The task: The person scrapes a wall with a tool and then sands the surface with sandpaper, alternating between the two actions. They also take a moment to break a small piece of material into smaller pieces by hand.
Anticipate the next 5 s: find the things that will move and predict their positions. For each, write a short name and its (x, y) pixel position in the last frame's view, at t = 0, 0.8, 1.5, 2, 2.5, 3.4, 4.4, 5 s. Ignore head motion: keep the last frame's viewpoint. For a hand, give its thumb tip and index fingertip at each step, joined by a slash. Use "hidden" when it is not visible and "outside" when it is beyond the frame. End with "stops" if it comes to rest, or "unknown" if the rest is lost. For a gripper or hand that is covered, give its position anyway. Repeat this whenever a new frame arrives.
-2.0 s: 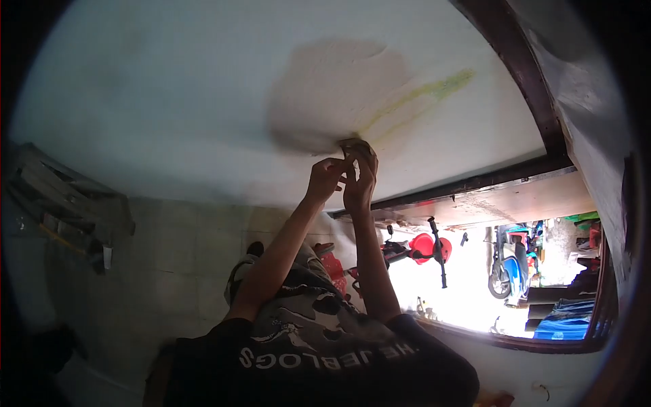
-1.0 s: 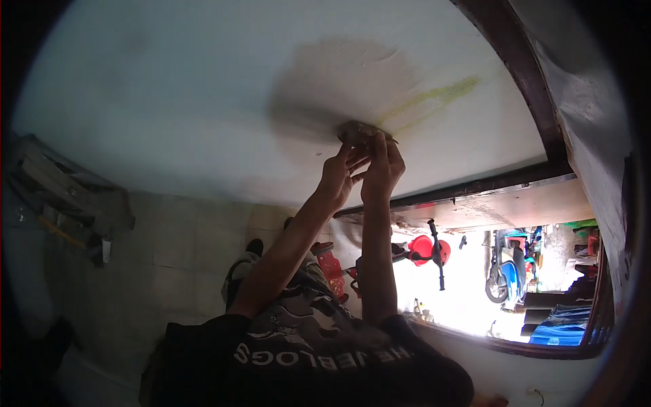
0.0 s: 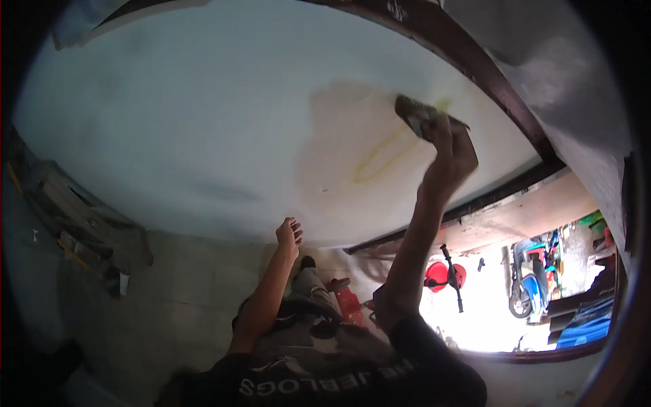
folded piece of sandpaper: (422, 116) (367, 175) (337, 251) (379, 336) (395, 338) (414, 222) (447, 118) (484, 91)
left hand: (293, 212)/(296, 216) (286, 222)/(287, 225) (313, 328)/(315, 333) (366, 336)/(372, 344) (393, 339)/(395, 336) (430, 223)/(413, 224) (442, 160)/(453, 123) (480, 106)/(478, 103)
right hand: (444, 115)/(432, 120) (375, 166)/(376, 169) (327, 251)/(331, 249) (386, 328)/(383, 336) (397, 332)/(395, 337) (362, 286)/(356, 286) (323, 275)/(321, 274) (329, 270)/(326, 270)

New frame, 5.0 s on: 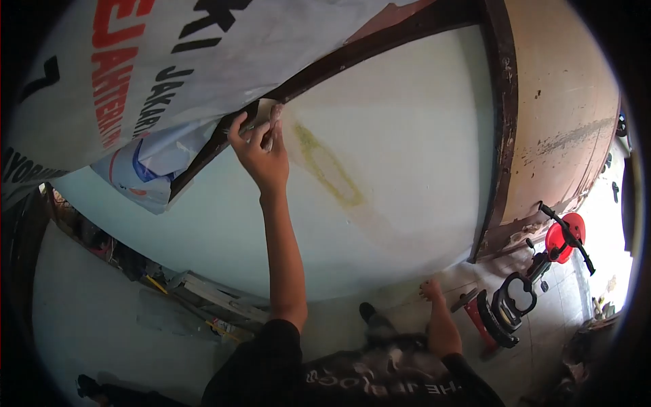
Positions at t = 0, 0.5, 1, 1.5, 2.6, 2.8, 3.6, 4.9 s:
folded piece of sandpaper: (265, 117) (293, 120) (277, 103) (357, 209) (288, 141) (299, 147) (298, 134) (338, 194)
left hand: (280, 121)/(275, 123) (296, 127)/(292, 132) (275, 112)/(272, 112) (358, 211)/(354, 217) (301, 142)/(297, 153) (307, 145)/(304, 152) (310, 141)/(304, 146) (345, 184)/(343, 188)
right hand: (420, 287)/(419, 288) (432, 297)/(432, 296) (430, 297)/(427, 294) (445, 298)/(445, 294) (439, 304)/(438, 305) (440, 297)/(439, 296) (442, 302)/(441, 303) (442, 303)/(440, 298)

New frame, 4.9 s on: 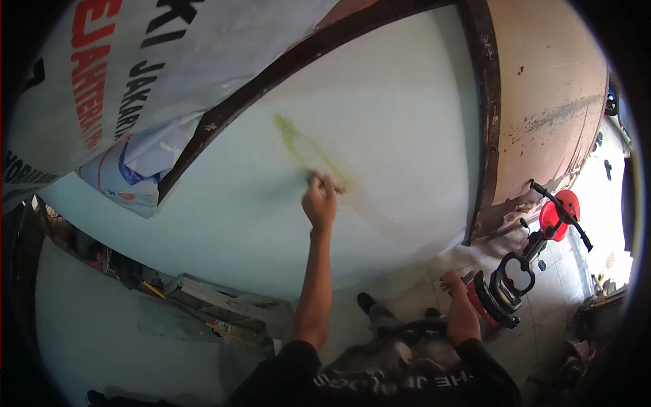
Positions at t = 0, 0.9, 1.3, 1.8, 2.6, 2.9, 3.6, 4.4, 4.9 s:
folded piece of sandpaper: (323, 182) (277, 118) (340, 193) (282, 131) (309, 166) (268, 125) (271, 119) (276, 130) (312, 170)
left hand: (330, 171)/(328, 176) (278, 109)/(278, 120) (340, 184)/(338, 189) (284, 123)/(285, 128) (313, 160)/(313, 166) (265, 117)/(265, 120) (276, 117)/(276, 124) (273, 124)/(275, 127) (313, 165)/(313, 169)
right hand: (439, 287)/(437, 282) (444, 292)/(442, 283) (442, 292)/(441, 283) (434, 277)/(433, 272) (289, 105)/(281, 78) (289, 113)/(283, 83) (291, 112)/(289, 87) (296, 109)/(295, 89) (289, 106)/(290, 88)

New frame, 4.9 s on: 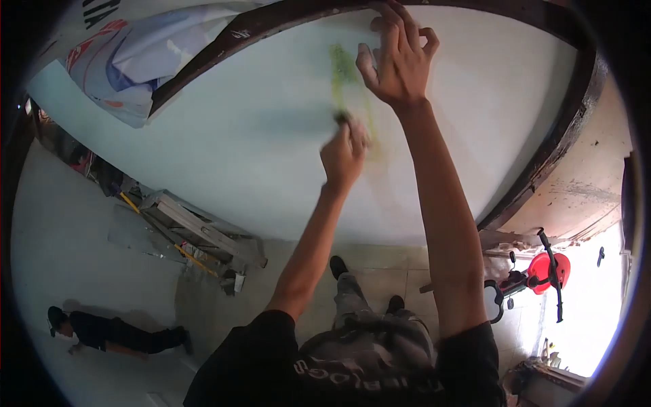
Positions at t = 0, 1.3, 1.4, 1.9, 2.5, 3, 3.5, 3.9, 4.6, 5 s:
folded piece of sandpaper: (352, 126) (370, 198) (365, 201) (356, 102) (323, 76) (360, 210) (358, 132) (353, 173) (370, 217) (319, 49)
left hand: (355, 121)/(353, 125) (369, 186)/(367, 192) (369, 191)/(371, 199) (358, 97)/(357, 99) (327, 68)/(329, 86) (356, 183)/(358, 193) (358, 124)/(363, 127) (349, 157)/(350, 178) (373, 208)/(366, 218) (327, 45)/(326, 56)

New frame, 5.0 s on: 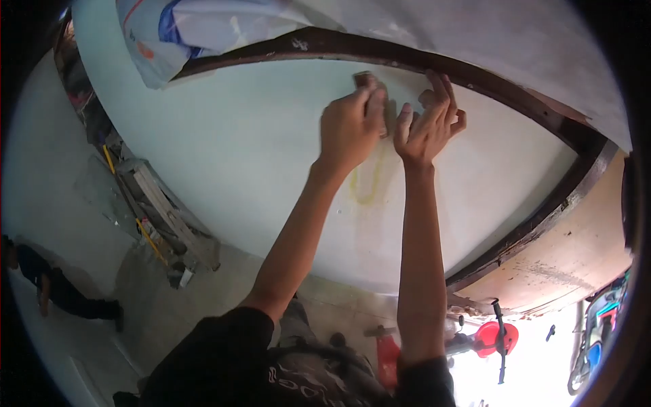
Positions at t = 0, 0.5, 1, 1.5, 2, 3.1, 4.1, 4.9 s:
folded piece of sandpaper: (371, 94) (347, 205) (366, 184) (331, 240) (303, 282) (388, 132) (385, 105) (363, 126)
left hand: (381, 93)/(373, 101) (351, 194)/(350, 202) (371, 187)/(366, 182) (219, 359)/(215, 360) (301, 282)/(301, 272) (324, 294)/(328, 300) (291, 264)/(295, 269) (283, 266)/(286, 272)
right hand: (406, 99)/(421, 92) (407, 99)/(425, 91) (405, 98)/(426, 82) (371, 311)/(370, 311) (339, 285)/(340, 279) (384, 145)/(392, 135) (386, 110)/(400, 92) (367, 124)/(366, 115)

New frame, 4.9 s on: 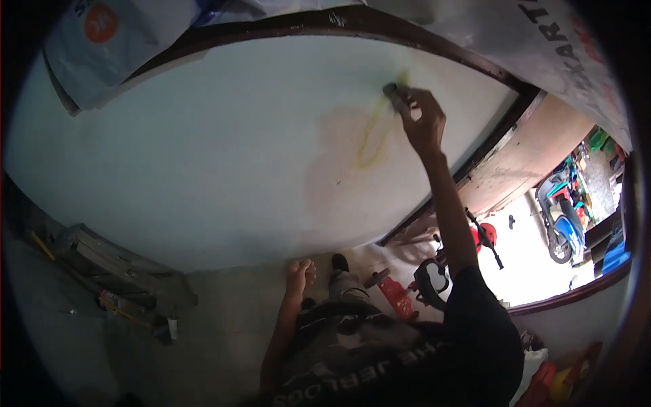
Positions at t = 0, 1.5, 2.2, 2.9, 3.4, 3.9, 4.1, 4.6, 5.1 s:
folded piece of sandpaper: (399, 99) (366, 148) (369, 149) (379, 135) (367, 145) (380, 122) (400, 90) (403, 69) (401, 85)
left hand: (306, 258)/(309, 263) (324, 258)/(329, 263) (327, 264)/(331, 269) (332, 261)/(336, 266) stops
right hand: (402, 97)/(401, 89) (370, 144)/(380, 148) (372, 145)/(381, 150) (383, 133)/(392, 137) (374, 138)/(381, 140) (383, 118)/(389, 121) (404, 90)/(406, 95) (409, 67)/(409, 82) (407, 83)/(401, 102)

